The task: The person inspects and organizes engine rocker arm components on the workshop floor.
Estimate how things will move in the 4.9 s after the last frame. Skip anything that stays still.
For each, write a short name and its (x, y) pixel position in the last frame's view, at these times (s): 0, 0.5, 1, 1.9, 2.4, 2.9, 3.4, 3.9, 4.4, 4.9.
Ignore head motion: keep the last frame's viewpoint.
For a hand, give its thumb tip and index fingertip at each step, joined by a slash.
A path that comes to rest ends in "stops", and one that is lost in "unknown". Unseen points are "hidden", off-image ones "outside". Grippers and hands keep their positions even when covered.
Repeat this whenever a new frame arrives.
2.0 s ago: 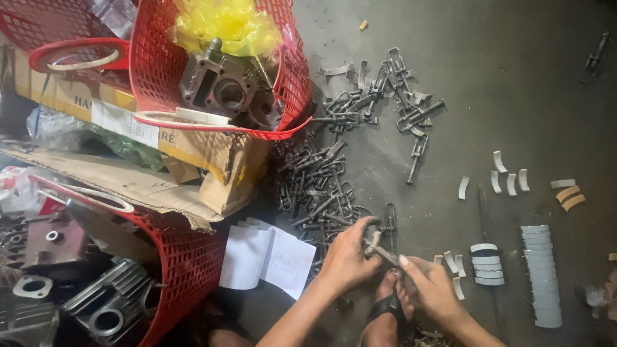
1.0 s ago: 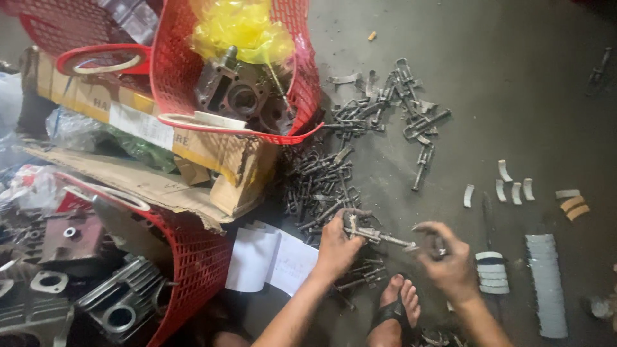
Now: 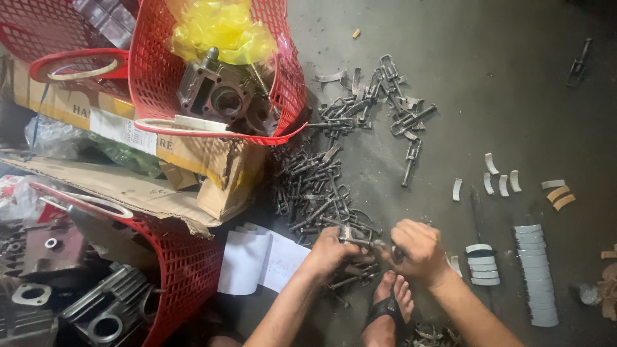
metal screw clamp with curved shoe: (361, 242) (363, 241) (370, 243) (382, 239) (384, 240) (379, 250) (385, 253) (401, 263) hidden hidden
dark metal loop clamp with bolt: (397, 254) (401, 253) (418, 255) hidden hidden hidden hidden hidden hidden hidden
left hand: (359, 251)/(365, 240) (362, 248)/(364, 234) (362, 242)/(364, 224) (369, 253)/(350, 187) (370, 256)/(346, 186) (371, 254)/(351, 193) (354, 239)/(342, 193) (337, 227)/(325, 192) (306, 207)/(299, 194) (298, 175)/(297, 162)
right hand: (379, 244)/(399, 241) (392, 238)/(400, 236) (413, 237)/(404, 249) (425, 242)/(416, 264) (419, 253)/(416, 270) (405, 283)/(405, 264) (408, 283)/(410, 267) (421, 304)/(425, 278) (390, 272)/(399, 275) (389, 272)/(394, 276)

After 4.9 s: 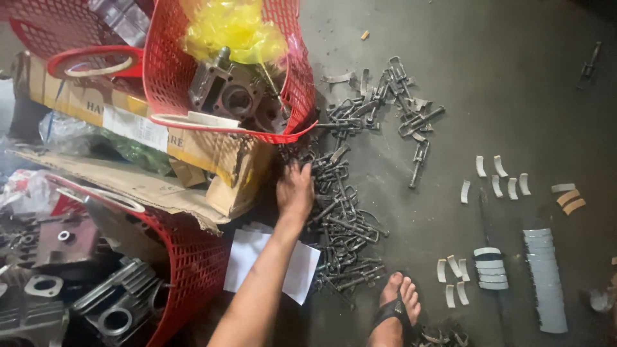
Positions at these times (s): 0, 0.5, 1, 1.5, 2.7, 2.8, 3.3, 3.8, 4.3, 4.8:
metal screw clamp with hex bolt: hidden (294, 176) (355, 206) (366, 213) (386, 194) (387, 190) (380, 181) stops
curved gray metal shoe: (487, 251) (487, 251) (487, 251) (487, 251) (410, 207) (408, 203) (404, 189) (404, 189) (404, 191) (400, 185)
curved tan friction pad: (442, 271) (442, 271) (442, 271) (442, 271) (442, 271) (442, 271) (442, 271) (442, 271) (435, 252) (404, 186)
left hand: (307, 177)/(305, 164) (305, 174)/(291, 166) (349, 196)/(353, 192) (363, 203)/(365, 196) (389, 197)/(385, 191) (389, 192)/(384, 184) (384, 183)/(379, 174) (385, 184)/(381, 176) (386, 183)/(381, 175) (385, 179)/(380, 171)
right hand: (396, 276)/(402, 280) (415, 302)/(424, 280) (434, 227)/(438, 215) (509, 264)/(513, 251) (413, 218)/(422, 214) (410, 213)/(418, 208) (419, 204)/(427, 198) (441, 256)/(458, 251) (429, 255)/(443, 245) (402, 191)/(410, 184)

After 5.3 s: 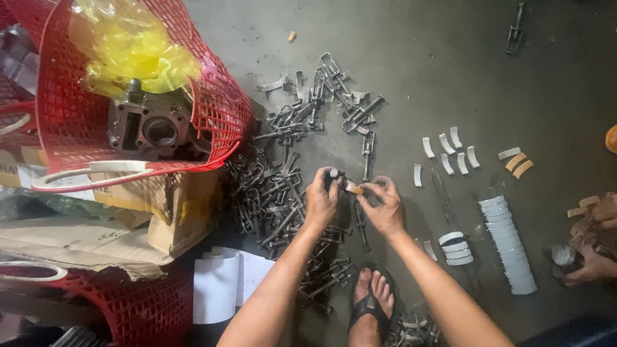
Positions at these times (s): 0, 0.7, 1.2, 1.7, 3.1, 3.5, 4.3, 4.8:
metal screw clamp with hex bolt: (336, 177) (339, 179) (334, 187) (332, 190) (338, 177) stops
curved dark metal backing strip: (291, 161) (291, 161) (291, 161) (299, 145) (354, 181) (356, 188) (362, 187) hidden
left hand: (338, 178)/(333, 170) (337, 183)/(334, 171) (335, 192)/(332, 179) (331, 194)/(329, 181) (339, 180)/(337, 171) (339, 180)/(337, 170) (339, 179)/(334, 171) (344, 178)/(331, 173)
right hand: (360, 198)/(365, 185) (353, 192)/(358, 180) (333, 157)/(328, 143) (300, 153)/(300, 140) (366, 198)/(372, 190) (371, 202)/(376, 200) (365, 197)/(367, 183) (356, 199)/(354, 182)

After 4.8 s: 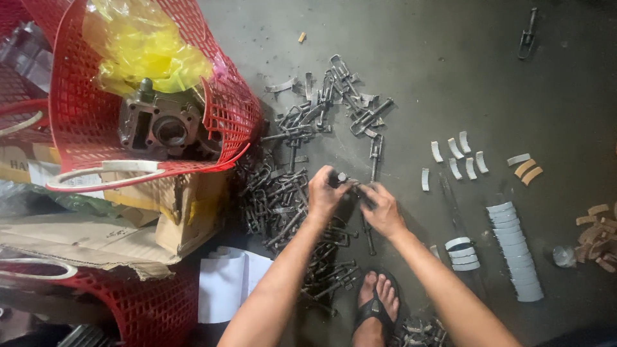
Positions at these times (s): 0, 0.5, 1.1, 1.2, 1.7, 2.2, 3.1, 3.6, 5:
metal screw clamp with hex bolt: (344, 180) (350, 180) (348, 185) (350, 187) (366, 227) (365, 241) (362, 248) stops
curved tan friction pad: hidden hidden hidden hidden (362, 214) (356, 227) (357, 235) (365, 238) (351, 235)
left hand: (350, 182)/(337, 177) (344, 188)/(350, 169) (357, 194)/(328, 168) (358, 195)/(333, 173) (360, 228)/(352, 200) (357, 242)/(348, 211) (353, 251)/(348, 220) (358, 255)/(355, 223) (345, 252)/(341, 216)
right hand: (362, 203)/(359, 186) (357, 197)/(361, 178) (364, 195)/(370, 184) (369, 199)/(374, 189) (381, 235)/(378, 232) (378, 256)/(382, 249) (374, 252)/(374, 240) (364, 246)/(368, 244) (380, 259)/(379, 254)

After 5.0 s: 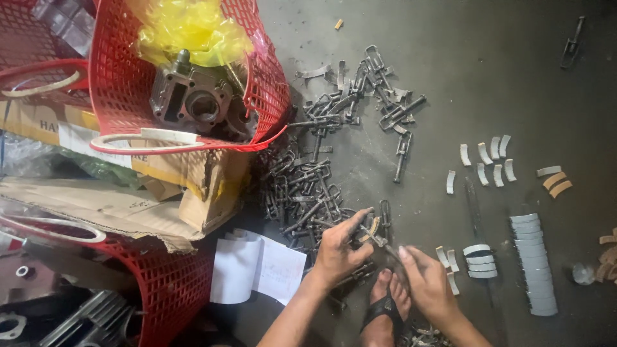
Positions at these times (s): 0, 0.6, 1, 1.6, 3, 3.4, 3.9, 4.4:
metal screw clamp with hex bolt: (380, 242) (381, 241) (380, 238) (380, 240) (387, 248) (388, 250) (391, 255) (378, 247)
curved tan friction pad: (373, 228) (370, 225) (371, 225) (369, 229) (379, 256) (377, 258) (377, 250) (364, 248)
left hand: (368, 244)/(367, 208) (366, 241)/(364, 204) (364, 243)/(363, 204) (365, 244)/(361, 208) (373, 266)/(381, 222) (369, 265)/(382, 227) (375, 262)/(379, 227) (368, 254)/(365, 214)
right hand: (400, 254)/(398, 249) (400, 250)/(396, 254) (395, 254)/(394, 244) (403, 242)/(399, 259) (391, 235)/(393, 239) (390, 236)/(393, 241) (393, 237)/(393, 241) (398, 257)/(395, 252)

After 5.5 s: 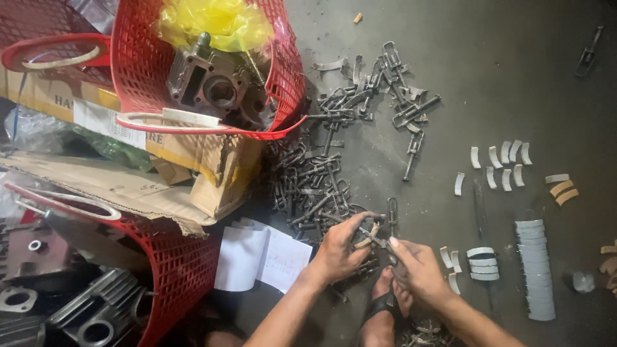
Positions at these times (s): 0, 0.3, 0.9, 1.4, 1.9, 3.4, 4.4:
dark metal loop clamp with bolt: (392, 217) (392, 217) (392, 217) (407, 238) (416, 259) (402, 260) (407, 261)
metal screw clamp with hex bolt: (381, 243) (380, 246) (367, 237) (369, 231) (378, 241) (387, 247) (385, 245)
curved tan friction pad: (367, 239) (369, 240) (350, 230) (349, 227) (364, 234) (384, 236) (373, 241)
left hand: (370, 244)/(374, 215) (372, 249)/(378, 216) (363, 237)/(359, 211) (358, 236)/(354, 205) (374, 251)/(379, 222) (381, 254)/(390, 227) (379, 249)/(377, 218)
right hand: (396, 243)/(387, 254) (397, 246)/(400, 266) (402, 209)/(400, 216) (409, 228)/(404, 220) (398, 249)/(414, 232) (419, 242)/(403, 251) (415, 233)/(407, 249)

